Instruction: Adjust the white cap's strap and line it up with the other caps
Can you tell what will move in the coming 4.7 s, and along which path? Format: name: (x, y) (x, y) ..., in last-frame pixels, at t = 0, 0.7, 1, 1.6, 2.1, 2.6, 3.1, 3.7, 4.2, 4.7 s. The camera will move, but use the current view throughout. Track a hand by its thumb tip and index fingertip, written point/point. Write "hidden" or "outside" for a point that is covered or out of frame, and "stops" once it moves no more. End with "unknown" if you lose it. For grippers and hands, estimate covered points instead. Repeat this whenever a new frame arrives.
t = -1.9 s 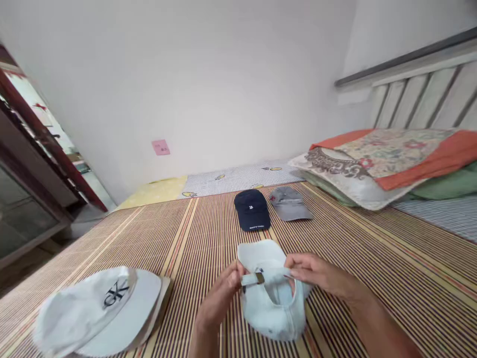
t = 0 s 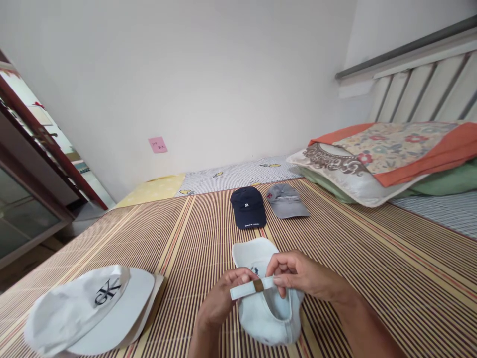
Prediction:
left hand: (250, 273)/(257, 289) (253, 288)/(253, 291) (250, 285)/(253, 291) (254, 294)/(252, 297) (255, 292)/(254, 293) (262, 293)/(257, 280) (265, 290)/(260, 282) (266, 300)/(259, 281) (268, 296)/(258, 284) (269, 298)/(261, 286)
right hand: (271, 283)/(268, 282) (281, 267)/(276, 271) (273, 284)/(272, 286) (272, 285)/(270, 287) (271, 295)/(264, 287) (276, 289)/(268, 282) (272, 286)/(270, 283) stops

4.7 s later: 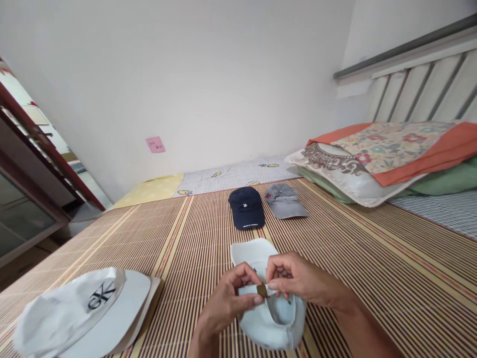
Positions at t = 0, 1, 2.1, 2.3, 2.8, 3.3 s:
white baseball cap with blue pony logo: (268, 297) (270, 296) (267, 294) (268, 295) (266, 288) (266, 288)
left hand: (267, 302)/(259, 289) (260, 303)/(253, 300) (257, 289)/(247, 298) (247, 308)/(245, 298) (218, 285)/(230, 266) (232, 289)/(242, 264)
right hand: (268, 288)/(271, 287) (277, 257)/(271, 259) (277, 283)/(275, 284) (279, 282)/(277, 283) (299, 253)/(293, 251) (300, 272)/(288, 260)

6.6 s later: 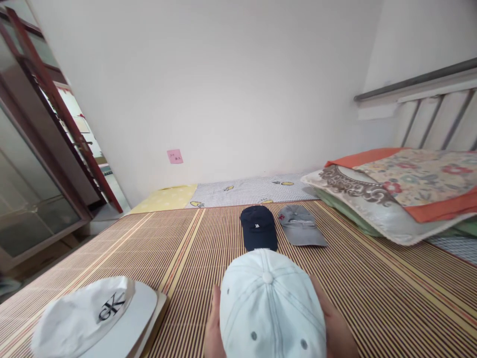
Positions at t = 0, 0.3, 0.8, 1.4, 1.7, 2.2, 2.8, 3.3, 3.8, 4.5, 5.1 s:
white baseball cap with blue pony logo: (271, 306) (264, 307) (272, 308) (282, 307) (271, 307) (260, 307) (273, 299) (318, 283) (299, 269) (214, 216) (215, 220)
left hand: (216, 290)/(239, 275) (208, 283)/(238, 270) (217, 279)/(253, 271) (232, 279)/(259, 274) (232, 282)/(252, 273) (220, 282)/(230, 274) (229, 282)/(239, 279) outside/(312, 333) (278, 332)/(279, 309) (216, 254)/(207, 239) (211, 246)/(209, 237)
right hand: (305, 275)/(278, 269) (297, 269)/(277, 264) (305, 267)/(279, 264) (312, 265)/(289, 261) (312, 265)/(288, 265) (289, 270)/(282, 266) (304, 264)/(293, 260) (356, 258)/(344, 250) (377, 252)/(331, 246) (326, 258)/(309, 264) (324, 259)/(310, 265)

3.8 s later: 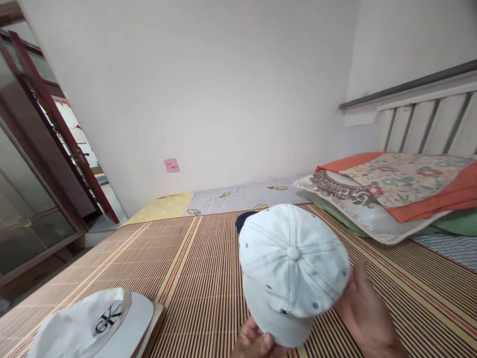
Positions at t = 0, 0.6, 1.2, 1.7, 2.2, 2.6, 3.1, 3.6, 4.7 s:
white baseball cap with blue pony logo: (289, 272) (209, 224) (212, 228) (212, 218) (214, 227) (216, 234) stops
left hand: (270, 335)/(272, 313) (212, 261)/(204, 247) (207, 254)/(206, 245) (207, 240)/(206, 235) unknown
right hand: (356, 253)/(317, 249) (314, 261)/(301, 267) (313, 261)/(302, 268) (310, 264)/(302, 270) (311, 264)/(304, 269) (307, 269)/(302, 278) (304, 280)/(303, 290) (308, 285)/(304, 290) (301, 343)/(298, 311)

